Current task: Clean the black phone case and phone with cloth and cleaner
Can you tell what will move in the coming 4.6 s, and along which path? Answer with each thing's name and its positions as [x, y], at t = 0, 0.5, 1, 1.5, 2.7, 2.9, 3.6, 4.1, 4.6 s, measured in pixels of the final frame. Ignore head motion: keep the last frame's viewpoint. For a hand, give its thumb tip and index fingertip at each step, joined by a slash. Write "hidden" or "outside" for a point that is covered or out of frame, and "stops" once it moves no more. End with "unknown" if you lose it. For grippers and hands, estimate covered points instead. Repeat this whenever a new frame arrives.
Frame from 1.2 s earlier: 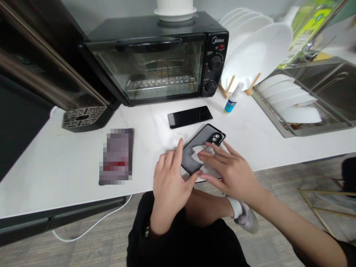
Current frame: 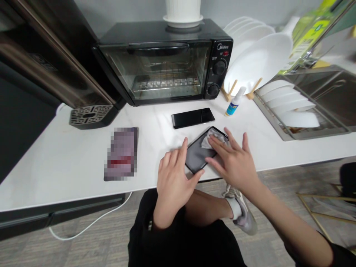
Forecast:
light grey cleaning cloth: [214, 139] [204, 152] [195, 159] [191, 159] [191, 156] [211, 140] [207, 136] [207, 145] [198, 156]
left hand: [202, 168]/[186, 138] [200, 168]/[187, 138] [195, 168]/[184, 138] [192, 167]/[182, 138] [191, 169]/[180, 139] [198, 168]/[181, 138] stops
right hand: [206, 158]/[207, 140] [205, 176]/[202, 153] [188, 199]/[187, 167] [181, 197]/[182, 168] [179, 196]/[181, 162] [208, 161]/[205, 147] [203, 155]/[201, 139] [203, 167]/[200, 149] [197, 182]/[193, 162]

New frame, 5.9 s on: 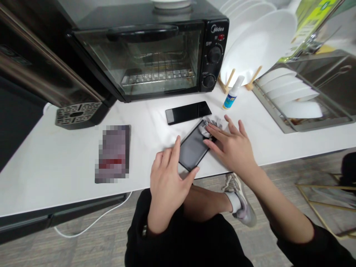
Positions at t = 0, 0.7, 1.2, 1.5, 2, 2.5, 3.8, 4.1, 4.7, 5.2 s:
light grey cleaning cloth: [210, 127] [202, 133] [209, 128] [192, 157] [190, 156] [203, 140] [186, 153] [184, 156] [198, 141] [192, 151]
right hand: [204, 142]/[204, 129] [189, 162]/[192, 139] [198, 149]/[202, 130] [189, 196]/[185, 164] [185, 190]/[183, 159] [188, 175]/[190, 149] [185, 194]/[185, 155] [185, 188]/[187, 152] [186, 174]/[190, 144] [190, 177]/[189, 154]

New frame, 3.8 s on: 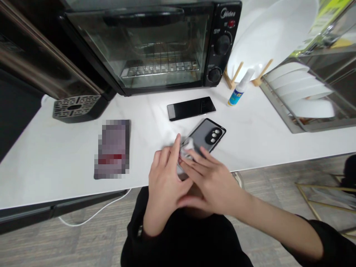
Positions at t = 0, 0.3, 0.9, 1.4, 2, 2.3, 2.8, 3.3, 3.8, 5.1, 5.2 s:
light grey cleaning cloth: [187, 151] [186, 154] [201, 138] [194, 149] [190, 156] [187, 156] [205, 133] [205, 128] [191, 155] [207, 129] [187, 160]
right hand: [186, 194]/[186, 152] [186, 187]/[188, 150] [187, 173]/[192, 141] [192, 175]/[191, 151] [199, 187]/[194, 160] [193, 195]/[189, 161] [191, 164]/[194, 140] [194, 160]/[192, 143] [194, 183]/[191, 156] [194, 169]/[195, 144] [190, 190]/[187, 163]

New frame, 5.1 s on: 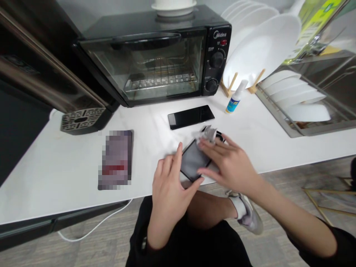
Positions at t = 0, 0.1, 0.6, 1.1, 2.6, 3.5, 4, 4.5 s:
black translucent phone case: [199, 156] [202, 152] [200, 155] [196, 159] [196, 143] [197, 145] [197, 143] [194, 145]
light grey cleaning cloth: [206, 136] [188, 168] [212, 138] [224, 141] [182, 156] [176, 160] [183, 153] [192, 140]
left hand: [198, 174]/[180, 142] [197, 174]/[181, 143] [195, 173]/[182, 144] [184, 167]/[172, 149] [179, 170]/[182, 163] [178, 169]/[181, 168] [179, 168]/[181, 160] [178, 166]/[179, 163]
right hand: [195, 176]/[195, 151] [193, 198]/[188, 170] [208, 162]/[200, 151] [233, 157]/[217, 146] [201, 172]/[176, 156] [194, 180]/[170, 165] [198, 169]/[178, 151] [204, 162]/[183, 142]

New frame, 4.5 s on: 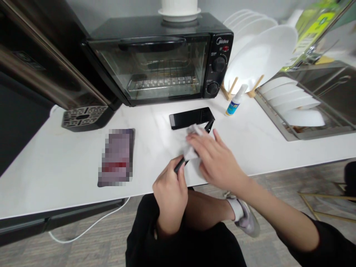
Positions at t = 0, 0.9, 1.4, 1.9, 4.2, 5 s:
light grey cleaning cloth: [194, 141] [183, 156] [197, 137] [209, 124] [189, 150] [193, 149]
right hand: [204, 162]/[185, 142] [197, 173]/[175, 155] [207, 160]/[187, 138] [209, 156]/[194, 130] [195, 165]/[177, 147] [192, 176]/[184, 145]

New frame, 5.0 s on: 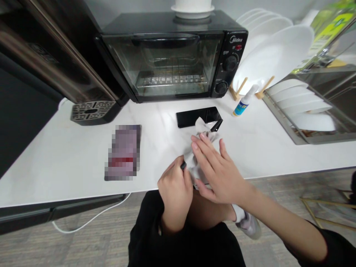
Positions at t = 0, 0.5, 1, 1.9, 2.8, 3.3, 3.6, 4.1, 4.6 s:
black translucent phone case: [201, 144] [203, 140] [205, 139] [207, 137] [207, 131] [193, 153] [203, 137] [205, 127] [196, 117]
light grey cleaning cloth: [201, 147] [198, 141] [184, 168] [188, 155] [183, 164] [191, 148] [195, 142] [183, 161] [207, 113]
right hand: [199, 174]/[193, 142] [180, 172]/[179, 148] [187, 161]/[182, 145] [178, 159]/[182, 159] [181, 157]/[178, 154] [186, 143]/[185, 146] [173, 164]/[174, 164] [175, 151]/[175, 150] [221, 93]/[191, 109]

